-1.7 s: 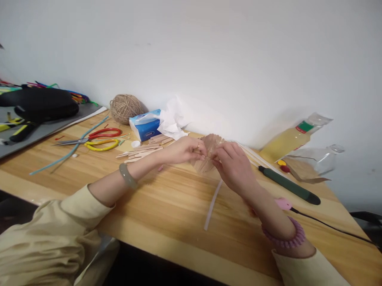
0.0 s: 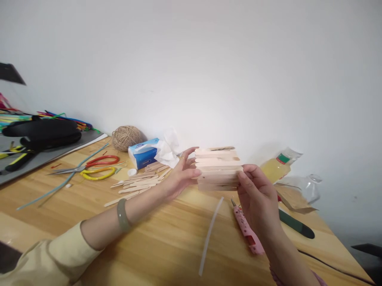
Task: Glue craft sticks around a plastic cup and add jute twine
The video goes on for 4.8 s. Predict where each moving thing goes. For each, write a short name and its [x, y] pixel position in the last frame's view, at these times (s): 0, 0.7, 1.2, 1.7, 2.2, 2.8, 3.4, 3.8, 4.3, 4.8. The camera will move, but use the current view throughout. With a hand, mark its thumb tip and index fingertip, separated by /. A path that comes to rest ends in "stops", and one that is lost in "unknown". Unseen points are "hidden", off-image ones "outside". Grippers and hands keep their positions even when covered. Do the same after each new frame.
craft stick covered cup: [218, 168] [219, 171] [218, 170] [225, 170] [233, 165] [232, 169] [228, 167] [227, 171] [223, 173] [213, 182]
left hand: [201, 172]/[199, 149] [205, 180]/[200, 151] [205, 182]/[199, 151] [208, 190]/[203, 149] [211, 181]/[205, 171] [211, 183]/[206, 181] [213, 184]/[202, 182] [215, 187]/[200, 188] [214, 188]/[197, 190] [213, 206]/[207, 162]
right hand: [240, 171]/[241, 175] [237, 173]/[228, 173] [234, 175]/[226, 174] [223, 188]/[219, 180] [228, 182]/[228, 173] [226, 186]/[226, 178] [219, 187]/[221, 178] [217, 191]/[217, 183] [216, 189]/[215, 180] [212, 197]/[211, 187]

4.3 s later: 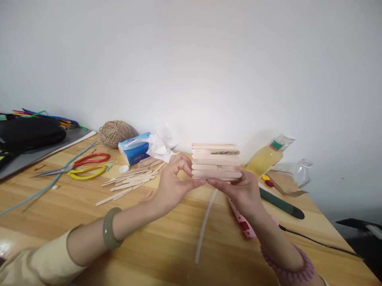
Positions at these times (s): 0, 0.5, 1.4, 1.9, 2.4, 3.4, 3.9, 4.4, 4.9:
craft stick covered cup: [215, 162] [206, 173] [204, 172] [201, 172] [201, 171] [201, 171] [201, 175] [201, 174] [214, 158]
left hand: [206, 179]/[188, 181] [207, 197]/[200, 154] [197, 188]/[201, 187] [197, 187]/[197, 192] [197, 187]/[200, 189] [190, 198]/[195, 185] [189, 194]/[197, 185] [201, 186]/[197, 190] [184, 154]/[184, 156]
right hand: [208, 179]/[207, 171] [205, 187]/[204, 177] [198, 188]/[198, 189] [201, 190]/[199, 190] [201, 188]/[199, 187] [200, 190]/[200, 184] [215, 165]/[209, 165] [201, 190]/[198, 185] [218, 164]/[217, 159]

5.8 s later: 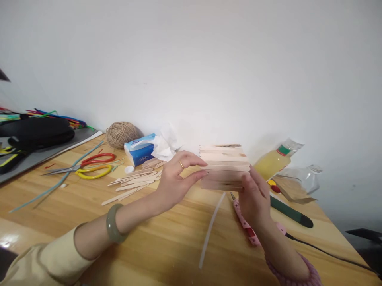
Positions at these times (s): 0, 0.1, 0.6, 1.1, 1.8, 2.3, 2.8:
craft stick covered cup: [223, 167] [225, 166] [227, 169] [226, 168] [227, 171] [207, 184] [204, 187]
left hand: [206, 172]/[207, 167] [206, 172]/[206, 168] [209, 175]/[210, 174] [206, 175]/[206, 176] [206, 177]/[202, 141] [186, 182]/[191, 160] unknown
right hand: [238, 171]/[230, 167] [245, 171]/[234, 179] [242, 170]/[232, 181] [234, 174]/[225, 169] [237, 175]/[224, 165] [213, 184]/[211, 188] [234, 171]/[231, 166]

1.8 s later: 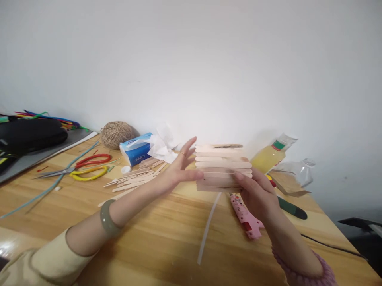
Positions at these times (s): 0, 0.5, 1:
craft stick covered cup: [222, 168] [204, 181] [200, 184]
left hand: [202, 174]/[198, 139] [183, 180]/[188, 158] unknown
right hand: [232, 171]/[220, 161] [209, 181]/[207, 185] [230, 167]/[226, 162]

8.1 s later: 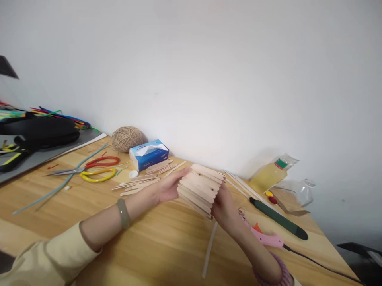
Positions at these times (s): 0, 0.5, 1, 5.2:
left hand: [192, 170]/[199, 176] [200, 174]/[203, 179] [197, 175]/[199, 177] [199, 180]/[196, 161]
right hand: [210, 196]/[197, 189] [201, 207]/[188, 194] [209, 206]/[211, 213] [230, 214]/[231, 227]

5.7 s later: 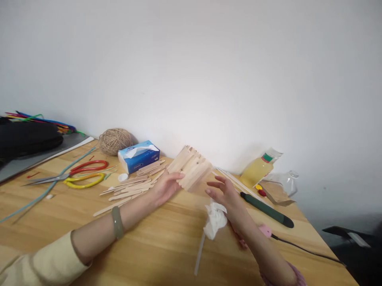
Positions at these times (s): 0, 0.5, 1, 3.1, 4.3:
craft stick covered cup: [190, 168] [185, 185] [186, 185] [188, 199] [185, 180]
crumpled white tissue: [215, 219] [215, 219] [215, 219] hidden [197, 211]
right hand: [205, 187]/[212, 178] [192, 201]/[203, 175] [184, 200]/[192, 177] [176, 207]/[177, 205] [205, 206]/[200, 200]

